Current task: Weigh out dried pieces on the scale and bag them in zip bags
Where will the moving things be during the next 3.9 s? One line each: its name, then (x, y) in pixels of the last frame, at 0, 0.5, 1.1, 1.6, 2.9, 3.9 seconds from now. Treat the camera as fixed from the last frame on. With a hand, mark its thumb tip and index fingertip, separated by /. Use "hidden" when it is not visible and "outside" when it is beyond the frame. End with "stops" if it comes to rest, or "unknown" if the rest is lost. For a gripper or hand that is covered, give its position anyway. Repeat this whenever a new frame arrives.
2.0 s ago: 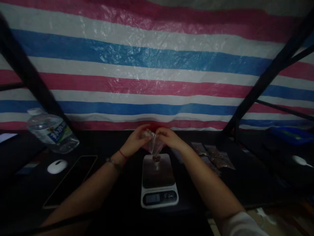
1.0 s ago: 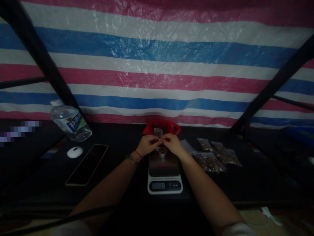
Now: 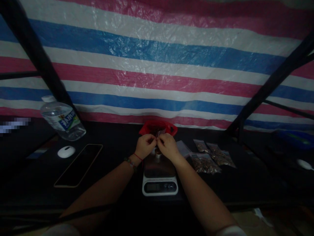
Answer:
small clear zip bag: (159, 134) (158, 134) (156, 133) (156, 135) hidden (145, 134)
left hand: (155, 140)/(156, 142) (152, 138)/(152, 140) (157, 144)/(157, 137) (157, 142)/(157, 127) unknown
right hand: (158, 139)/(158, 144) (161, 139)/(159, 141) (161, 138)/(157, 131) (158, 138)/(155, 133) stops

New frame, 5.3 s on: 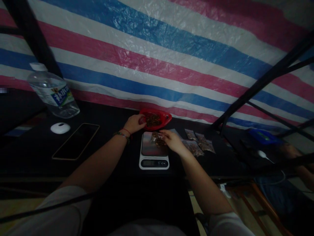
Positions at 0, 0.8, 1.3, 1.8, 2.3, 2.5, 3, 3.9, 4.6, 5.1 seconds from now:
small clear zip bag: (142, 120) (143, 121) (143, 121) (143, 121) (145, 120) (146, 122) (152, 127) (151, 126) (147, 120) (148, 123)
small clear plastic cup: (155, 137) (155, 137) (155, 137) (155, 137) (155, 136) (157, 129) (159, 126) (159, 124) (168, 129) hidden
left hand: (146, 124)/(145, 117) (146, 124)/(145, 118) (145, 126)/(147, 119) (145, 125)/(146, 117) (148, 124)/(149, 112) (150, 127)/(151, 115) (157, 133)/(158, 121) (156, 130)/(156, 119) (152, 124)/(148, 112) (152, 126)/(151, 115)
right hand: (163, 136)/(158, 132) (165, 133)/(163, 132) (152, 123)/(149, 122) (155, 121)/(152, 122) (154, 141)/(153, 134) (156, 134)/(155, 126) (157, 130)/(159, 124) (160, 128)/(161, 118) (168, 132)/(165, 127) (161, 131)/(158, 130)

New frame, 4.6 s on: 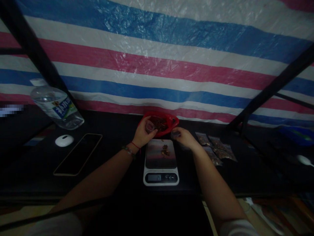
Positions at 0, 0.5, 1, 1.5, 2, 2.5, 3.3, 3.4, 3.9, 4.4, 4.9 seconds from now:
small clear zip bag: (150, 127) (152, 130) (154, 132) (158, 136) (158, 133) (155, 131) (155, 133) stops
portion of brown dried pieces: (165, 151) (165, 151) (165, 151) (165, 151) (165, 151) (165, 149) (164, 149) (164, 149) (167, 140) (158, 131) (155, 134)
left hand: (156, 130)/(151, 117) (156, 133)/(155, 121) (159, 136)/(160, 125) (161, 140)/(163, 126) (160, 139)/(162, 124) (158, 135)/(158, 122) (157, 139)/(160, 126) (157, 140)/(160, 126) (155, 142)/(160, 128) (160, 139)/(159, 131) (158, 138)/(159, 132)
right hand: (175, 137)/(172, 132) (166, 138)/(163, 137) (164, 137)/(161, 138) (162, 135)/(159, 137) (169, 138)/(166, 133) (163, 155)/(159, 152) (164, 151)/(159, 151) (163, 151)/(159, 151) (167, 144)/(162, 142) (157, 135)/(153, 132) (153, 133)/(152, 131)

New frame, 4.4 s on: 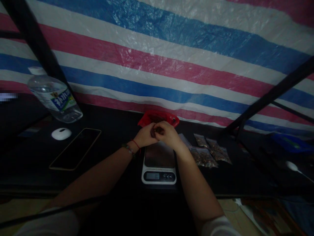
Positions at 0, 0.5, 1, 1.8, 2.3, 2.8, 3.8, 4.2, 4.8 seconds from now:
small clear zip bag: (154, 132) (153, 133) (154, 133) (165, 131) (161, 130) (160, 135) (160, 134) (160, 136) (163, 132)
portion of brown dried pieces: (159, 130) (156, 133) (155, 134) (164, 133) (162, 134) (159, 137) (160, 136) (160, 138) (162, 135)
left hand: (160, 138)/(159, 130) (158, 137)/(159, 131) (160, 137)/(160, 131) (161, 136)/(162, 133) (161, 134)/(159, 131) (159, 129)/(157, 130) (159, 128)/(158, 129) (160, 130)/(160, 130) (158, 127)/(157, 128)
right hand: (157, 134)/(154, 131) (154, 131)/(152, 129) (157, 131)/(154, 132) (172, 125)/(172, 126) (167, 126)/(165, 126) (165, 128)/(164, 129) (164, 129)/(163, 130) (161, 130)/(160, 131) (167, 127)/(164, 128)

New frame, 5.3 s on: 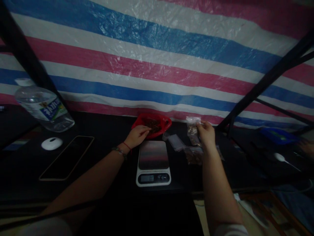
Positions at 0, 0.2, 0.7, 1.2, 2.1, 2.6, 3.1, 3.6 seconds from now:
small clear zip bag: (193, 130) (191, 137) stops
left hand: (149, 132)/(152, 130) (148, 133)/(152, 131) (140, 125)/(140, 119) (140, 128)/(136, 122) (145, 131)/(147, 130) (143, 131)/(143, 130) (145, 132)/(146, 128) (145, 130)/(146, 125)
right hand: (196, 124)/(196, 122) (193, 133)/(196, 132) (167, 137)/(164, 132) (158, 130)/(156, 128) (149, 134)/(146, 131) (158, 130)/(156, 125) (152, 132)/(147, 129) (151, 132)/(147, 126)

